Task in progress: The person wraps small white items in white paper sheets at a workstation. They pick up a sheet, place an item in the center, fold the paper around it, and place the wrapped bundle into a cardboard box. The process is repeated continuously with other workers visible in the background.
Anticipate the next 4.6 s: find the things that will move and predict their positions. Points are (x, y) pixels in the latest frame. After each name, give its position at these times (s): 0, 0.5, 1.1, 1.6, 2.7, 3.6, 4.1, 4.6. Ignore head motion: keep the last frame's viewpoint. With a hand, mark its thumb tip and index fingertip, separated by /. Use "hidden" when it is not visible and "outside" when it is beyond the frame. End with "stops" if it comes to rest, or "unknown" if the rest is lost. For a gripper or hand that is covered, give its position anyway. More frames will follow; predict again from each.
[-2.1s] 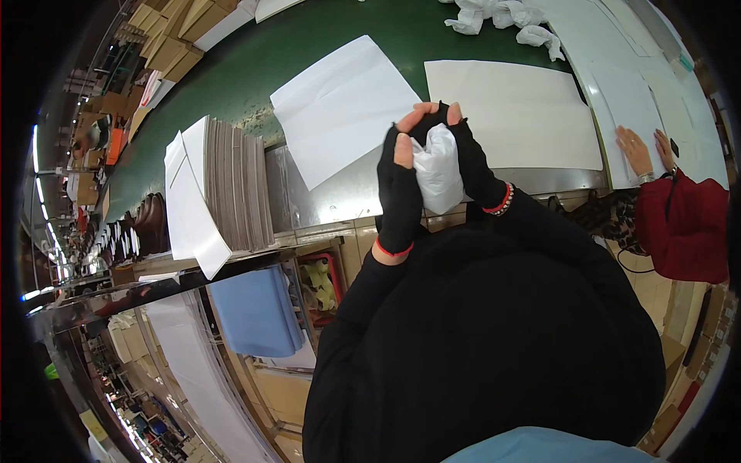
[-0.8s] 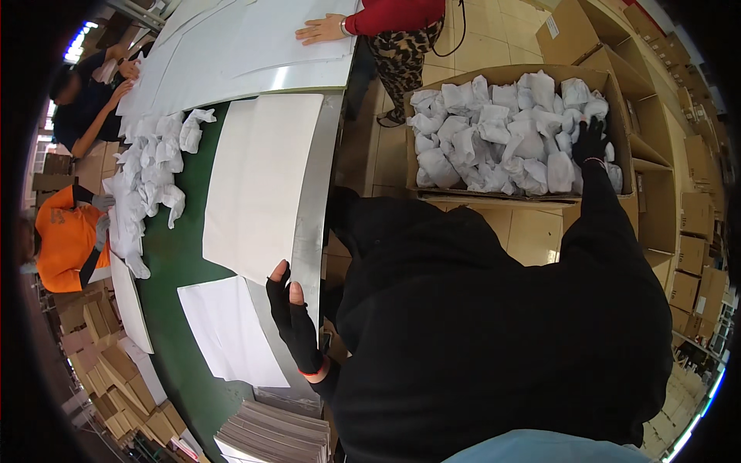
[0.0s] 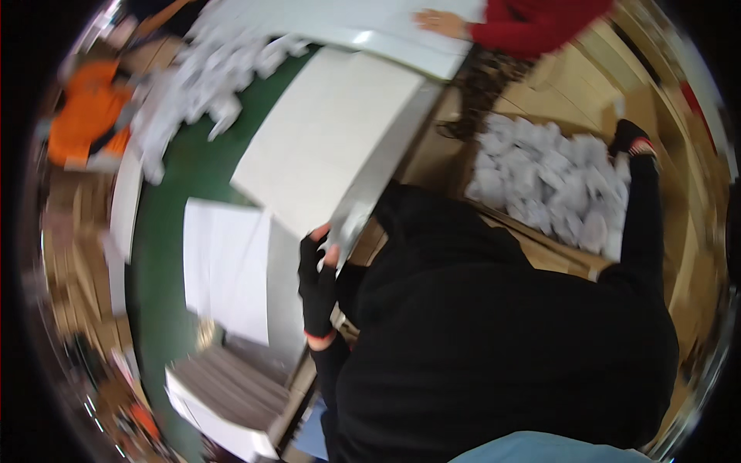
cream paper sheet: (324, 137) (318, 139) (292, 193) (260, 257) (256, 269) (254, 277) (261, 287) (260, 283)
cream paper sheet: hidden hidden hidden (320, 139) (308, 142) (304, 140) (311, 135) (283, 72)
left hand: (334, 248)/(327, 230) (281, 293)/(255, 290) (310, 247)/(237, 255) (233, 319)/(224, 315) (246, 334)/(233, 330) (247, 338)/(235, 335) (248, 352)/(237, 348) (246, 351)/(235, 344)
right hand: (612, 152)/(617, 135) (352, 167)/(347, 151) (298, 180)/(288, 174) (353, 155)/(346, 142) (358, 139)/(336, 139) (320, 81)/(318, 83) (331, 94)/(325, 85) (302, 20)/(311, 12)

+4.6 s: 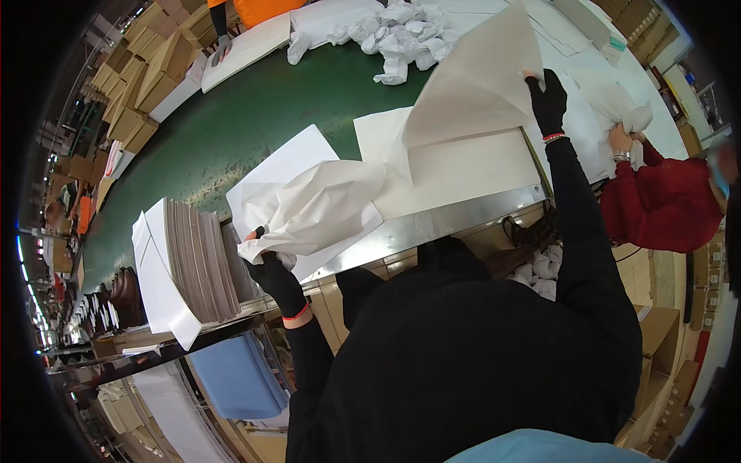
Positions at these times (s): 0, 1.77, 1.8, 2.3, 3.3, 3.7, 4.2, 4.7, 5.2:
cream paper sheet: (315, 208) (240, 217) (241, 218) (317, 210) (311, 221) (324, 217) (314, 223) (312, 218) (305, 223)
cream paper sheet: (475, 93) (307, 256) (312, 254) (327, 218) (320, 225) (332, 215) (321, 219) (318, 213) hidden
white wrapping paper sheet: (292, 171) (292, 171) (292, 171) (292, 171) (300, 206) (306, 206) (307, 229) (324, 229) (322, 210)
left hand: (262, 246)/(255, 232) (265, 236)/(252, 225) (264, 236)/(249, 224) (330, 229)/(290, 194) (305, 235)/(315, 212) (321, 236)/(323, 224) (326, 251)/(326, 240) (314, 232)/(313, 229) (319, 249)/(305, 232)
right hand: (520, 76)/(528, 75) (331, 235)/(316, 199) (328, 228)/(313, 203) (339, 208)/(322, 192) (361, 235)/(359, 228) (363, 240)/(361, 234) (353, 226)/(349, 218) (346, 257)/(319, 231) (357, 277)/(333, 261)

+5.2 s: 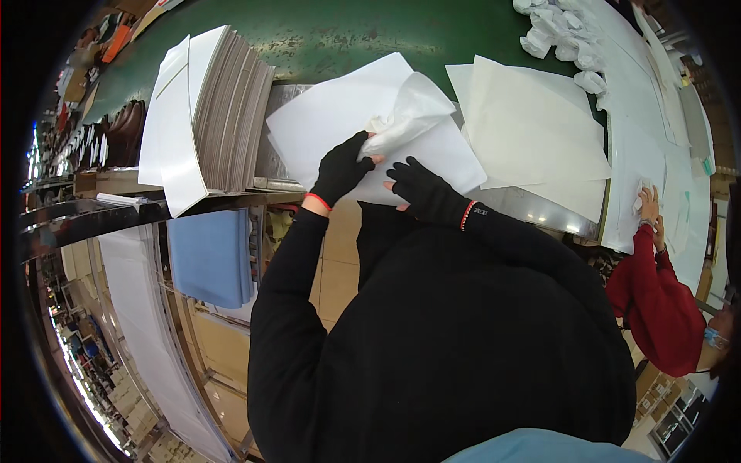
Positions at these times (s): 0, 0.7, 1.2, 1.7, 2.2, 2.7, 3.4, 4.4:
white wrapping paper sheet: (399, 122) (381, 132) (392, 142) (401, 132) (383, 124) (383, 91) (413, 166) (423, 180)
left hand: (380, 160)/(371, 135) (356, 142)/(355, 137) (361, 141)/(350, 125) (384, 159)/(381, 126) (375, 159)/(356, 138) (360, 115)/(354, 100) (431, 141)/(414, 89) (415, 181)/(401, 143)
right hand: (402, 208)/(388, 180) (394, 192)/(387, 160) (392, 184)/(374, 132) (385, 211)/(378, 181) (403, 164)/(394, 126) (384, 133)/(389, 103) (433, 217)/(432, 136) (444, 227)/(451, 186)

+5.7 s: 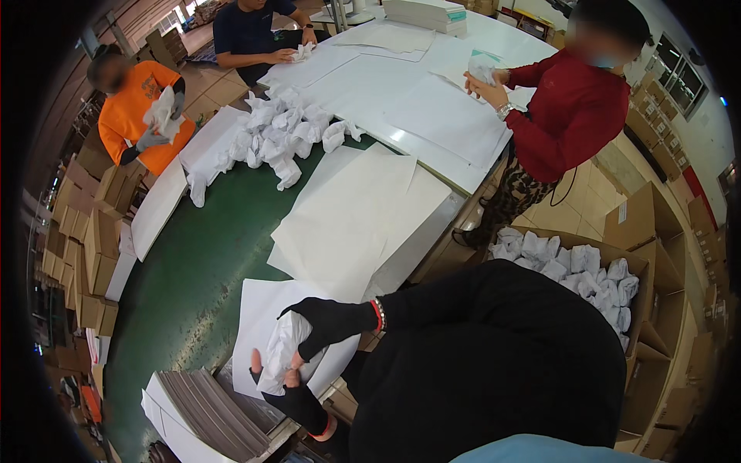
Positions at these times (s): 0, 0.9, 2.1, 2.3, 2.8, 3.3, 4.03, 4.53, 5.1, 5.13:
white wrapping paper sheet: (284, 351) (306, 346) (319, 357) (290, 355) (302, 337) (314, 324) hidden hidden hidden hidden
left hand: (288, 369)/(264, 352) (276, 363)/(286, 363) (282, 352)/(291, 337) (263, 362)/(269, 343) (281, 361)/(274, 328) (303, 362)/(274, 362) unknown
right hand: (298, 365)/(283, 325) (328, 363)/(292, 338) (285, 332)/(270, 305) (302, 381)/(275, 329) (316, 364)/(279, 330) (319, 347)/(302, 321) (619, 274)/(620, 262) (611, 289)/(614, 280) (602, 265)/(606, 259) (600, 262)/(604, 256)

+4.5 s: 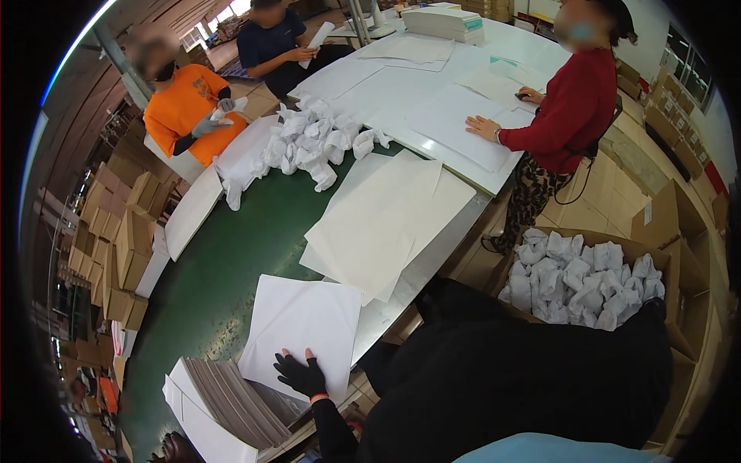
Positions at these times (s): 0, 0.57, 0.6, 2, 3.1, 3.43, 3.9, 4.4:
cream paper sheet: (376, 222) (376, 222) (376, 222) (352, 254) (301, 287) (300, 315) (328, 341) (310, 324)
cream paper sheet: hidden hidden hidden (393, 211) (393, 211) (373, 228) (294, 300) (273, 281)
left hand: (307, 353)/(282, 352) (310, 351)/(285, 349) (310, 351)/(284, 350) (352, 305)/(303, 296) (270, 347)/(255, 340) (276, 364)/(262, 357) (318, 334)/(280, 320) (307, 331)/(273, 315)
right hand: (635, 286)/(638, 276) (624, 262)/(628, 255) (623, 259)/(626, 252) (359, 250)/(357, 241) (395, 245)/(385, 217) (392, 211)/(390, 208) (313, 314)/(299, 320) (314, 312)/(289, 289)

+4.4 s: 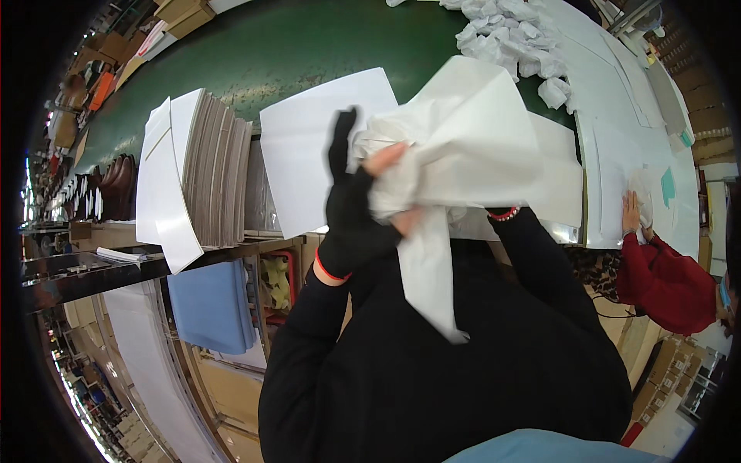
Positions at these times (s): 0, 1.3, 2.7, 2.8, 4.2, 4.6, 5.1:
cream paper sheet: (405, 185) (351, 154) hidden hidden hidden hidden hidden
cream paper sheet: (475, 133) (362, 156) hidden hidden hidden hidden hidden
white wrapping paper sheet: (318, 145) (341, 165) (348, 201) (347, 203) (351, 190) (334, 168) (367, 160)
left hand: (412, 200)/(397, 147) (347, 166)/(331, 142) (346, 210)/(342, 198) (346, 210)/(342, 196) (345, 195)/(342, 182) (333, 174)/(318, 153) (351, 182)/(339, 162)
right hand: (419, 177)/(412, 126) (396, 206)/(396, 197) (376, 230)/(355, 205) (377, 229)/(355, 203) (358, 206)/(342, 168) (359, 207)/(341, 163) (389, 175)/(404, 128)

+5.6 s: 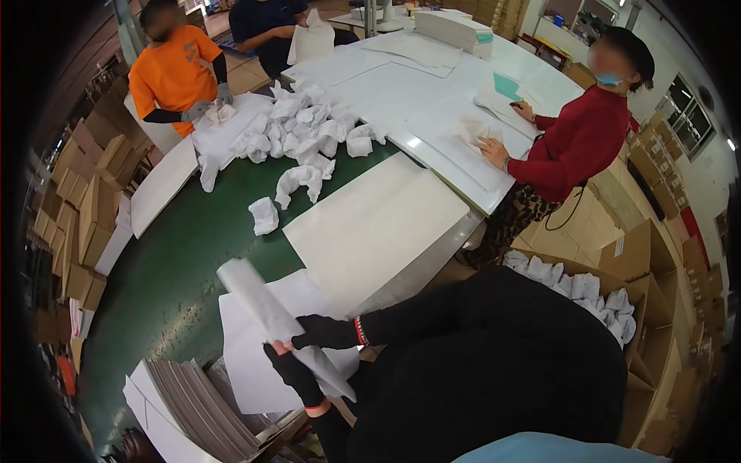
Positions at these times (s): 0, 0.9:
white wrapping paper sheet: (281, 324) (313, 377)
left hand: (275, 343)/(275, 336) (310, 375)/(258, 364)
right hand: (289, 346)/(288, 337) (361, 369)/(326, 348)

